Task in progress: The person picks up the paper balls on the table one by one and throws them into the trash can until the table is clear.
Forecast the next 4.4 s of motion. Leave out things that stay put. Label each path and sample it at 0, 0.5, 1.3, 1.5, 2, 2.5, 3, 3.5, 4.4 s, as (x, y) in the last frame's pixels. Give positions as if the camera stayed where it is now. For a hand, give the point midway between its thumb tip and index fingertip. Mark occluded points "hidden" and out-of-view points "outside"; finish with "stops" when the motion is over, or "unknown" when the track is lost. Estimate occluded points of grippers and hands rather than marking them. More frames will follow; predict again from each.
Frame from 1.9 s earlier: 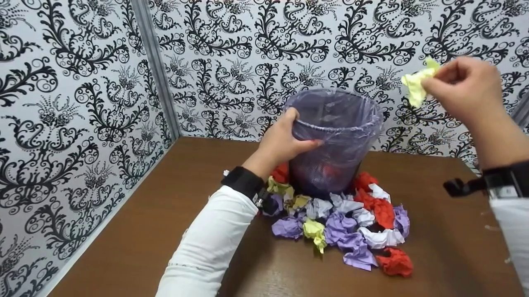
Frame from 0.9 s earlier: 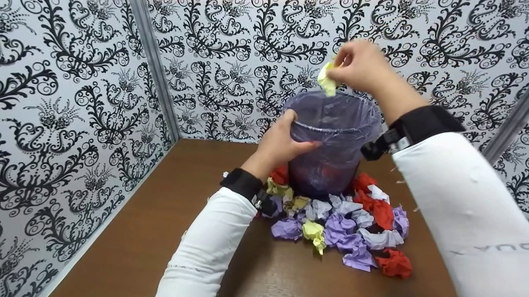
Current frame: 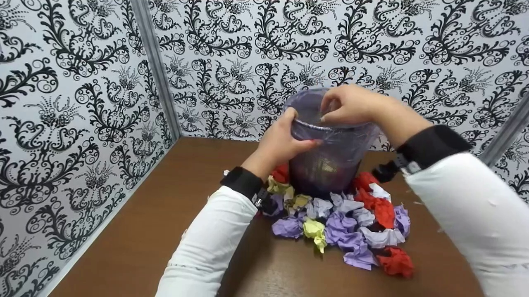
purple crumpled paper ball: (402, 219) (402, 219) (402, 219) (402, 219) (404, 220) (410, 225) (418, 219) (422, 208) (432, 154)
right hand: (325, 119) (372, 133) (400, 207) (398, 215) (399, 221) (402, 223) (410, 217) (414, 204) (427, 149)

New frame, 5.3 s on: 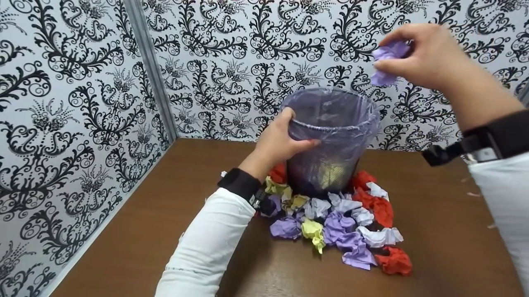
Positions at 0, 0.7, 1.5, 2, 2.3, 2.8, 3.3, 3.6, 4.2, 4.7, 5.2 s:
purple crumpled paper ball: (388, 63) (321, 108) (308, 170) stops
red crumpled paper ball: (362, 180) (362, 180) (362, 180) (362, 180) (362, 180) (360, 176) (359, 176) (360, 177) (375, 167) (400, 144) (414, 111)
right hand: (379, 58) (317, 110) (337, 106) (390, 110) (373, 152) (353, 184) (358, 186) (360, 186) (376, 169) (400, 147) (413, 114)

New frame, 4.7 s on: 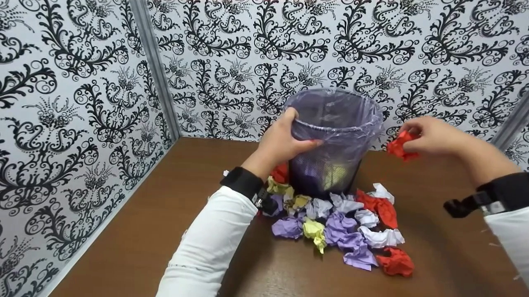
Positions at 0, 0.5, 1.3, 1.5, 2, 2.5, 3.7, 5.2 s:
red crumpled paper ball: (403, 145) (417, 112) (363, 77) (349, 85) (331, 118) (327, 160) hidden hidden
right hand: (403, 148) (416, 116) (366, 77) (353, 87) (336, 121) (335, 118) (386, 182) (386, 192)

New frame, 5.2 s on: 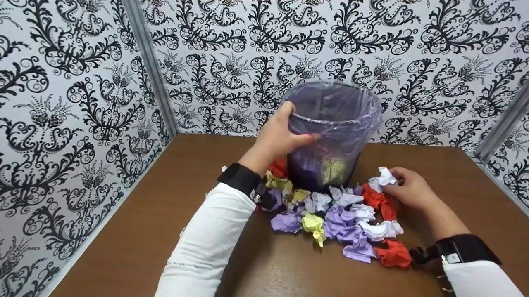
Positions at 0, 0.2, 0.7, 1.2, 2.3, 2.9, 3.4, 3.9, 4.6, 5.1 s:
white crumpled paper ball: (383, 179) (386, 177) (395, 170) (397, 167) (421, 124) (415, 61) (366, 55) (322, 91) hidden hidden
right hand: (386, 185) (390, 181) (400, 174) (403, 171) (427, 130) (418, 69) (369, 59) (328, 93) (326, 110) (356, 109)

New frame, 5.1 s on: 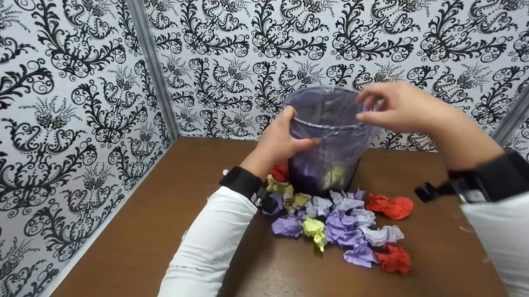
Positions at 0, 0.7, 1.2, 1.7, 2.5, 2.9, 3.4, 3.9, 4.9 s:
long red crumpled paper ball: (391, 206) (391, 206) (383, 206) (380, 202) (385, 204) (389, 198) (397, 188) (403, 178) (412, 153)
right hand: (358, 114) (389, 187) (385, 201) (382, 204) (391, 209) (394, 204) (403, 194) (407, 184) (417, 159)

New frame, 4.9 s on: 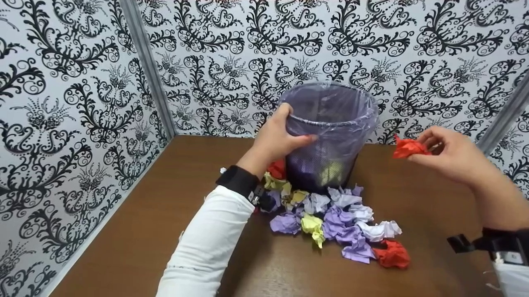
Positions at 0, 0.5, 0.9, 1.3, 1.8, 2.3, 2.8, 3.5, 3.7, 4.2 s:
long red crumpled paper ball: (409, 148) (419, 116) (405, 86) (375, 68) (336, 78) (316, 112) (318, 167) stops
right hand: (414, 154) (427, 123) (412, 90) (382, 73) (343, 81) (327, 113) (323, 117) (362, 123) (376, 145) (372, 217)

